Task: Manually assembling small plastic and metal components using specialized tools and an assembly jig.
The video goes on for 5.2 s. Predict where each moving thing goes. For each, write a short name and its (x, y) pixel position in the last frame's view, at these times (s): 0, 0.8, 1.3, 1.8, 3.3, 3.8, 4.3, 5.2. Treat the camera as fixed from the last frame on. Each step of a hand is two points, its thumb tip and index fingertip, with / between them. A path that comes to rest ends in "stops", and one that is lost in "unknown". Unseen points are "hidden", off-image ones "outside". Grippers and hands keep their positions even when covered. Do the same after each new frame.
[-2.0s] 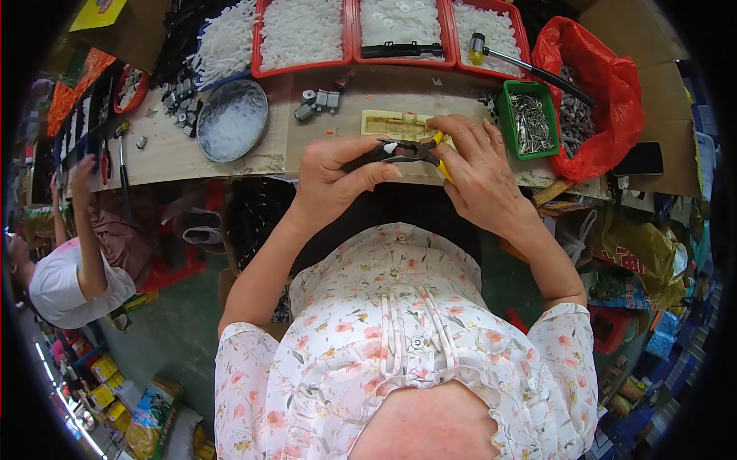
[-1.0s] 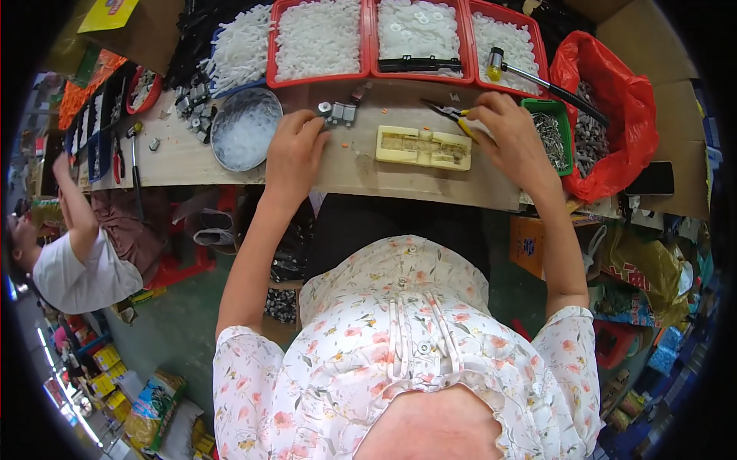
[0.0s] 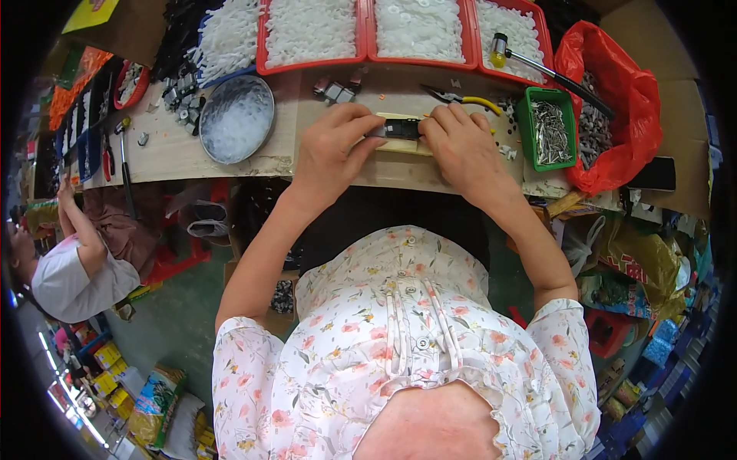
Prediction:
black plastic housing half: (405, 129) (414, 132) (432, 135) stops
small square metal fitting: (379, 129) (399, 131) stops
small white plastic gear: hidden hidden hidden hidden (430, 116) (427, 132) (411, 132) (407, 130)
left hand: (376, 142)/(377, 121) (390, 146)/(396, 130) (381, 116)/(383, 100) (340, 31)/(339, 24) (415, 113)/(422, 112) (421, 137)/(415, 117) (402, 152)/(402, 124) (401, 158)/(409, 137)
right hand: (431, 142)/(428, 133) (431, 149)/(429, 136) (551, 128)/(552, 122) (548, 120)/(550, 116) (439, 123)/(437, 112) (438, 137)/(441, 129) (425, 134)/(426, 126) (423, 132)/(422, 123)

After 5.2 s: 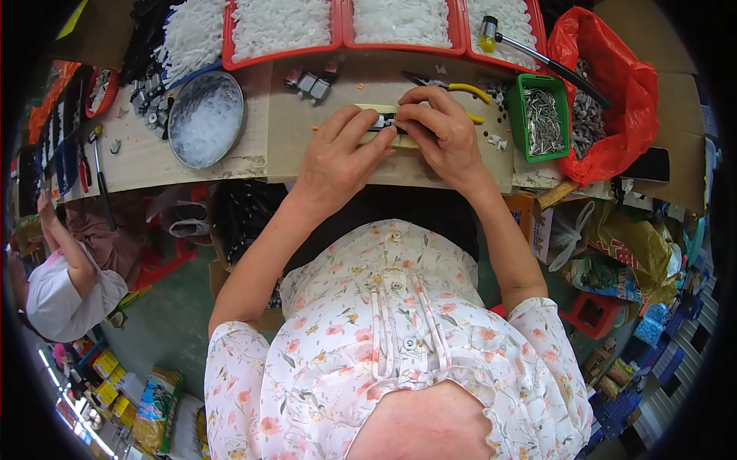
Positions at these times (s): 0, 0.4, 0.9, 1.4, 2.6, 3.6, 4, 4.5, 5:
white plastic disc gear: hidden hidden hidden hidden hidden (430, 114) (414, 129) (397, 124) (398, 120)
thin metal pin: hidden hidden hidden hidden hidden hidden (419, 136) (400, 114) (402, 111)
left hand: (382, 151)/(390, 129) (382, 148)/(390, 128) (394, 113)/(388, 99) (398, 17)/(398, 10) (394, 28)/(389, 16) (417, 127)/(415, 113) (402, 135)/(405, 127) (389, 129)/(392, 121) (391, 149)/(400, 133)
right hand: (405, 122)/(405, 113) (406, 123)/(402, 110) (543, 112)/(546, 105) (538, 112)/(540, 108) (546, 109)/(548, 103) (443, 134)/(453, 131) (431, 131)/(434, 127) (408, 127)/(413, 119) (414, 126)/(417, 118)

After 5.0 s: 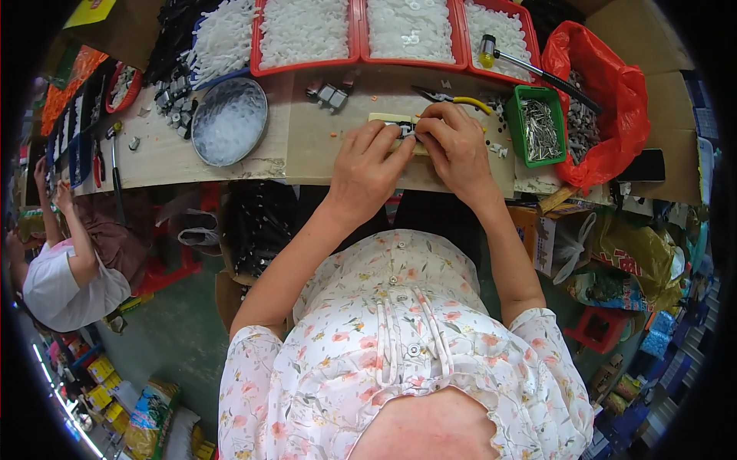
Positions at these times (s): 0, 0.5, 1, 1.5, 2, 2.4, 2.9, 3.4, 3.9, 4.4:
small white plastic gear: hidden hidden hidden hidden hidden hidden (461, 64) (407, 85) (336, 154) (270, 230)
left hand: (402, 157)/(410, 141) (397, 161)/(406, 140) (390, 169)/(392, 151) (430, 118)/(440, 100) (469, 29)/(469, 27) (473, 25)/(474, 20) (451, 60)/(454, 60) (397, 78)/(401, 78) (356, 149)/(356, 138) (256, 242)/(267, 235)
right hand: (423, 136)/(425, 128) (423, 140)/(424, 133) (430, 141)/(423, 131) (539, 125)/(540, 117) (542, 128)/(544, 123) (537, 120)/(539, 115) (474, 77)/(474, 66) (424, 95)/(421, 83) (369, 143)/(373, 130) (279, 221)/(274, 211)

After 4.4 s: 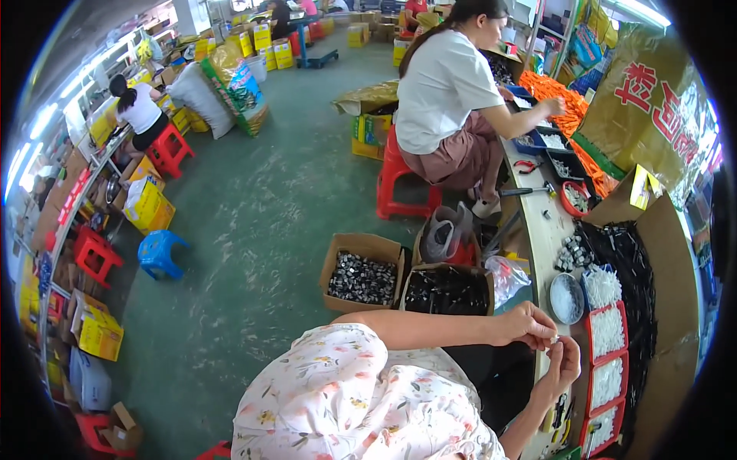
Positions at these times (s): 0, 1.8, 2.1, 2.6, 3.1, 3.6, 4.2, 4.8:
small white plastic gear: (554, 339) (560, 409) (558, 404) hidden hidden hidden hidden hidden
left hand: (555, 333)/(554, 338) (538, 410)/(557, 404) (538, 408)/(556, 404) (539, 403)/(555, 403) (540, 402)/(555, 402) (574, 369)/(584, 367) (610, 303)/(612, 304) (596, 296)/(597, 294)
right hand: (557, 344)/(558, 340) (559, 417)/(564, 416) (558, 412)/(563, 410) (549, 413)/(560, 405) outside outside outside outside

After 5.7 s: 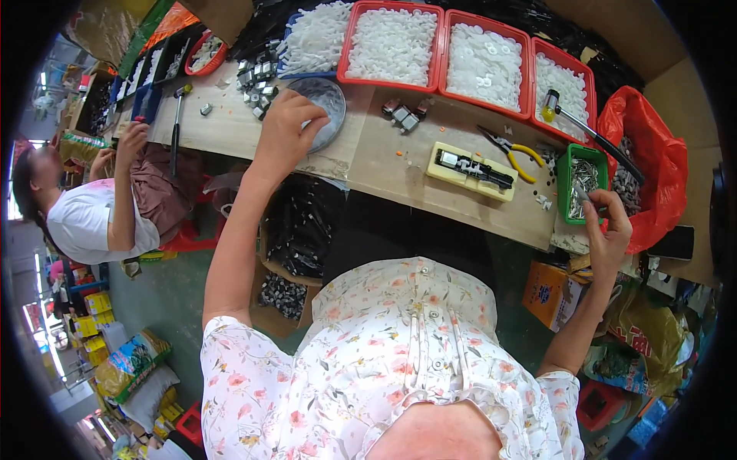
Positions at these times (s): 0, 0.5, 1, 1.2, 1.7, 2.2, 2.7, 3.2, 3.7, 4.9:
white plastic rod: (319, 122) (389, 134) (451, 152) (458, 159) (460, 161) (480, 169) (490, 172) (489, 170) hidden (484, 169)
gray plastic sleeve: (584, 198) (469, 167) (478, 167) (482, 169) (482, 169) (499, 178) stops
left hand: (323, 119)/(320, 114) (370, 134)/(368, 126) (435, 153)/(436, 147) (445, 152)/(444, 150) (453, 165)/(457, 143) (467, 171)/(467, 162) (468, 175)/(471, 155) (478, 176)/(480, 163) (479, 174)/(485, 167) (462, 158)/(470, 140)
right hand: (589, 203)/(592, 197) (477, 176)/(479, 165) (484, 178)/(485, 167) (491, 179)/(493, 169) (490, 174)/(488, 166) (496, 202)/(505, 177) (510, 201)/(518, 178) (501, 197)/(507, 176) (507, 194)/(514, 177) (563, 43)/(565, 29)

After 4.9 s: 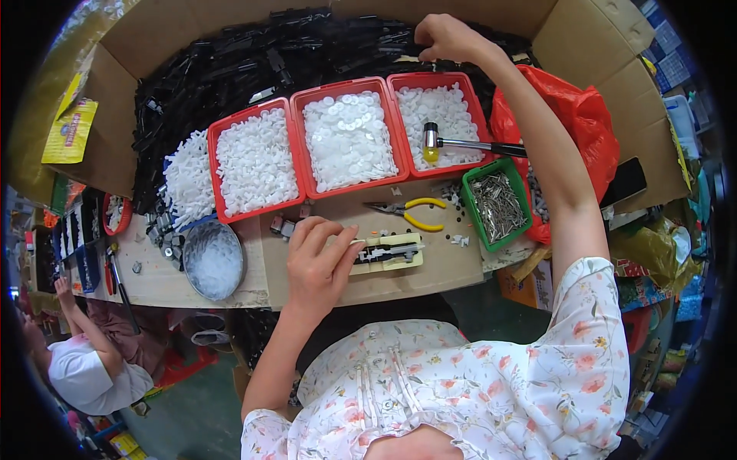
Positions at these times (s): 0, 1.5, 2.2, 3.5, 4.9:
black plastic cover half: hidden (373, 244) (389, 242) (383, 239) (383, 239)
yellow-tipped mallet: (486, 146) (486, 146) (486, 146) (441, 252) (434, 258)
left hand: (355, 247)/(353, 230) (321, 243)/(315, 230) (371, 263)/(371, 246) (366, 262)/(366, 246) (365, 268)/(362, 250)
right hand: (424, 57)/(422, 39) (383, 256)/(384, 233) (389, 251)/(383, 228) (445, 256)/(443, 243) (433, 258)/(422, 236)

